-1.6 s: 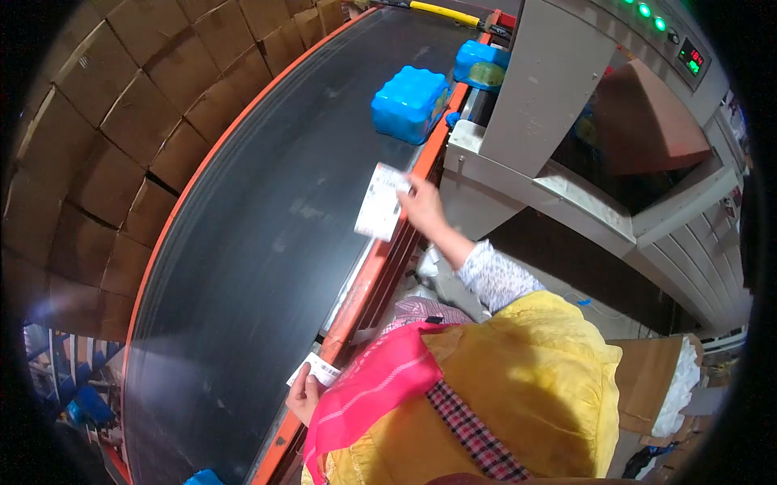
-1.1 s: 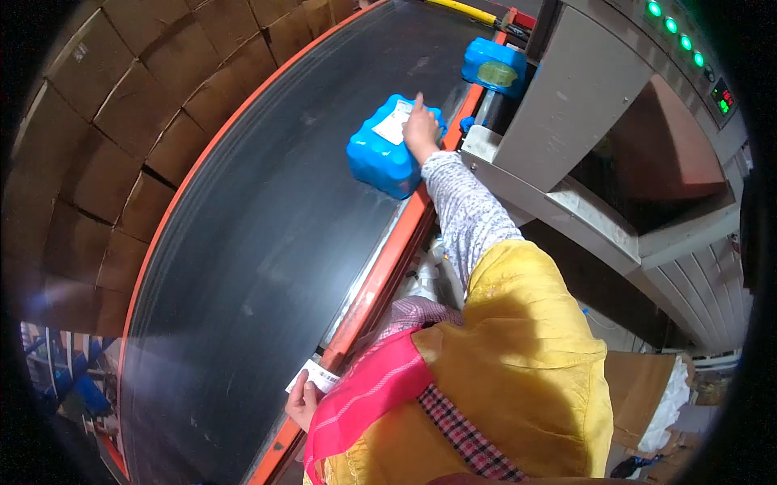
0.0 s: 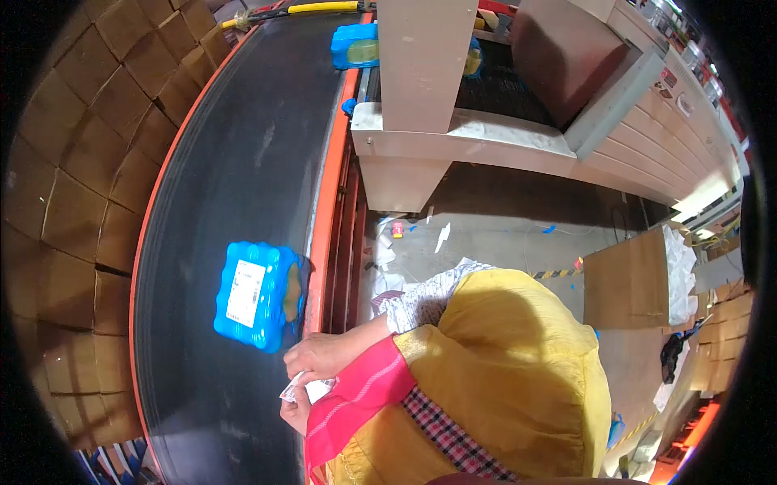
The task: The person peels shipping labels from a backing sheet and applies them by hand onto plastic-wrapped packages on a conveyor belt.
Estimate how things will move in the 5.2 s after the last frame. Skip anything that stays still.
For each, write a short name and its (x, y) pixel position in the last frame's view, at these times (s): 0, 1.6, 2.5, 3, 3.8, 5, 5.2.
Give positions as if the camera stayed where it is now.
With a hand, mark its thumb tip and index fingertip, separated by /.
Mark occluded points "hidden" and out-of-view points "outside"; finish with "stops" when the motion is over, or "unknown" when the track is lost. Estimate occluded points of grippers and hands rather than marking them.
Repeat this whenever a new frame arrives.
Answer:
white shipping label: hidden hidden (280, 346) (277, 337) (234, 160) (206, 363) (206, 363)
label backing strip: (308, 388) hidden (277, 388) (284, 396) (267, 395) (293, 419) (285, 418)

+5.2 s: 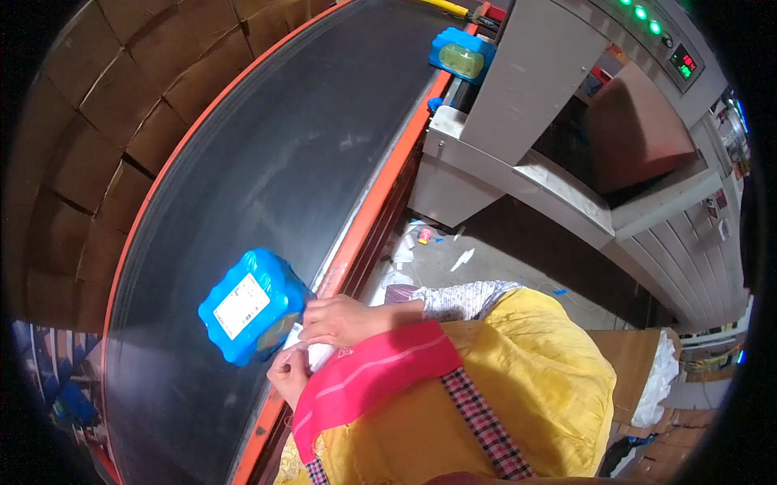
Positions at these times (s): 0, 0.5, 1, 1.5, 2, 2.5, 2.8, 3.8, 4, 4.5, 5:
white shipping label: hidden (334, 255) (318, 271) (327, 269) (331, 262) (361, 192) (364, 107) (300, 208) stops
white shipping label: hidden hidden hidden hidden hidden hidden hidden hidden hidden (336, 292) (331, 257)
label backing strip: (313, 352) (262, 359) (268, 360) (300, 343) (300, 343) (300, 336) (298, 336) (315, 344) (318, 359) (263, 352) (274, 360)
left hand: (285, 353)/(298, 345) (239, 387)/(216, 383) (251, 363)/(228, 353) (288, 343)/(273, 328) (285, 343)/(272, 326) (285, 336)/(273, 321) (284, 337)/(271, 323) (306, 342)/(279, 318) (306, 347)/(306, 336) (238, 389)/(232, 377) (256, 376)/(231, 364)
right hand: (311, 343)/(308, 338) (354, 232)/(347, 221) (340, 252)/(333, 238) (349, 251)/(343, 237) (353, 245)/(346, 231) (378, 183)/(381, 167) (381, 107)/(392, 93) (310, 342)/(301, 336) (315, 348)/(312, 342) (339, 258)/(329, 255) (349, 235)/(341, 228)

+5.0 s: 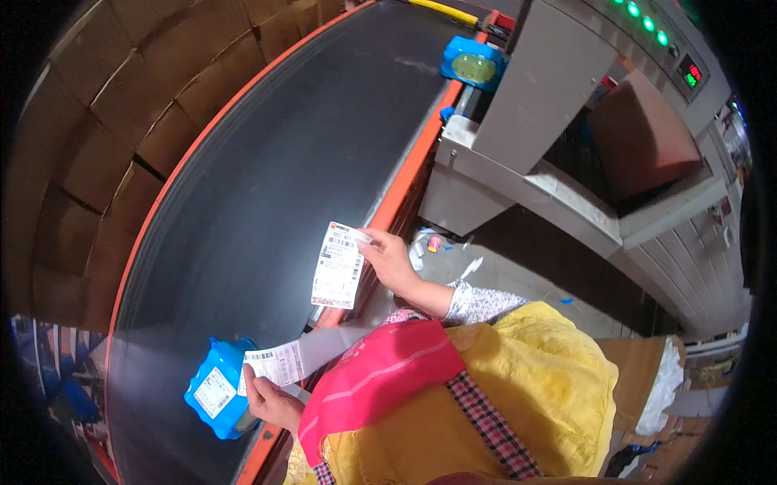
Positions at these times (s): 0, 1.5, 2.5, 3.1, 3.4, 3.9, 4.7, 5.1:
white shipping label: (340, 266) (340, 243) (385, 191) (370, 78) (333, 99) outside stops
white shipping label: hidden hidden hidden hidden hidden hidden (275, 346) (303, 291)
label backing strip: (282, 363) (306, 345) (311, 342) (311, 339) (306, 337) (303, 338) (256, 383) (257, 397)
left hand: (263, 378)/(239, 365) (297, 346)/(288, 331) (295, 343)/(288, 327) (297, 339)/(288, 326) (290, 340)/(283, 329) (294, 341)/(270, 323) (237, 407)/(237, 393) (245, 414)/(216, 413)
right hand: (358, 244)/(351, 236) (369, 223)/(365, 214) (400, 185)/(401, 176) (395, 94)/(407, 82) (374, 113)/(379, 86) (302, 294)/(284, 266) (299, 311)/(290, 309) (322, 262)/(314, 253)

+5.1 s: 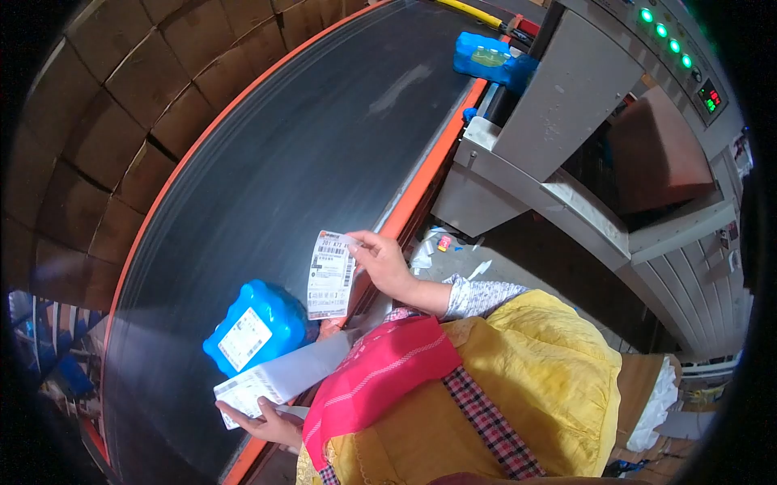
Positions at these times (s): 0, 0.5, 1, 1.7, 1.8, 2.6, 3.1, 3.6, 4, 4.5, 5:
white shipping label: (331, 275) (335, 272) (345, 257) (395, 135) (399, 117) (350, 175) (210, 437) stops
white shipping label: hidden hidden hidden hidden hidden hidden hidden (317, 366) (314, 319) (299, 330) (363, 283)
label backing strip: (267, 383) (290, 355) (310, 349) (311, 342) (309, 341) (313, 344) (329, 358) (263, 375) (257, 387) (266, 389) (326, 354)
left hand: (253, 400)/(223, 398) (278, 357)/(251, 343) (303, 350)/(289, 333) (302, 343)/(291, 329) (302, 342)/(290, 328) (301, 344)/(291, 330) (323, 352)/(297, 330) (245, 399)/(247, 382) (245, 406)/(216, 406) (262, 395)/(240, 390) (333, 343)/(309, 329)
right hand: (350, 248)/(342, 238) (357, 246)/(348, 237) (366, 238)/(360, 230) (411, 129)/(419, 117) (414, 112)/(423, 101) (328, 199)/(344, 161) (327, 353)/(318, 346) (323, 312)/(311, 309) (332, 277)/(323, 270) (340, 282)/(333, 273) (381, 249)/(373, 248)

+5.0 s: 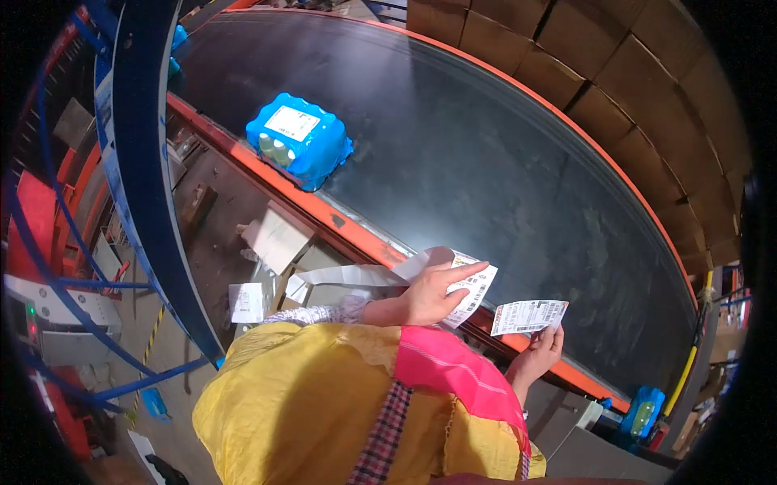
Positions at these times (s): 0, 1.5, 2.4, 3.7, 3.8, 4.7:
white shipping label: (529, 316) (544, 320) (626, 327) (407, 182) stops
label backing strip: (452, 281) (465, 297) (474, 289) (450, 274) (445, 277) (457, 294)
left hand: (466, 289)/(485, 260) (467, 292)/(476, 286) (475, 285)/(482, 277) (450, 266)/(459, 252) (448, 267)/(459, 244) (457, 276)/(455, 281)
right hand: (554, 327)/(553, 317) (553, 335)/(557, 329) (621, 336)/(628, 343) (471, 258)/(478, 244) (462, 269)/(466, 253) (474, 291)/(473, 288)

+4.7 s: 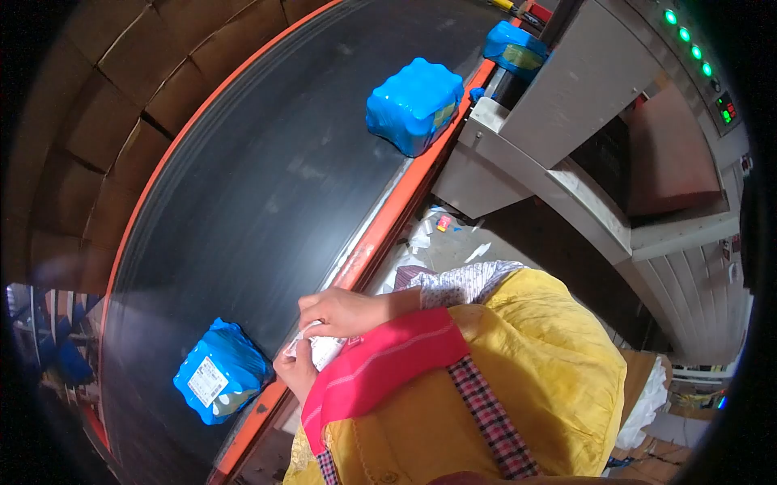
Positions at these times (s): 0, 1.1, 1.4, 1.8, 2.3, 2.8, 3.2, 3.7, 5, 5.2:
white shipping label: hidden (348, 176) (324, 205) (324, 205) (324, 205) hidden hidden hidden hidden hidden
white shipping label: hidden hidden hidden hidden (372, 187) (383, 196) (391, 194) (388, 195) (382, 199) (387, 201)
label backing strip: (318, 347) (313, 286) (335, 269) (338, 277) (301, 280) (321, 264) (355, 249) stops
left hand: (299, 341)/(306, 340) (306, 290)/(283, 281) (334, 275)/(303, 259) (320, 279)/(323, 275) (286, 297)/(259, 297) (311, 264)/(288, 248) (350, 250)/(343, 233) (348, 248)/(343, 234) (347, 242)/(345, 229) (354, 240)/(346, 227)
right hand: (310, 336)/(309, 332) (340, 215)/(335, 181) (339, 263)/(324, 260) (338, 263)/(331, 261) (385, 172)/(381, 166) (398, 182)/(392, 174) (409, 181)/(404, 172) (404, 182)/(400, 174) (398, 185)/(392, 177) (404, 190)/(400, 180)

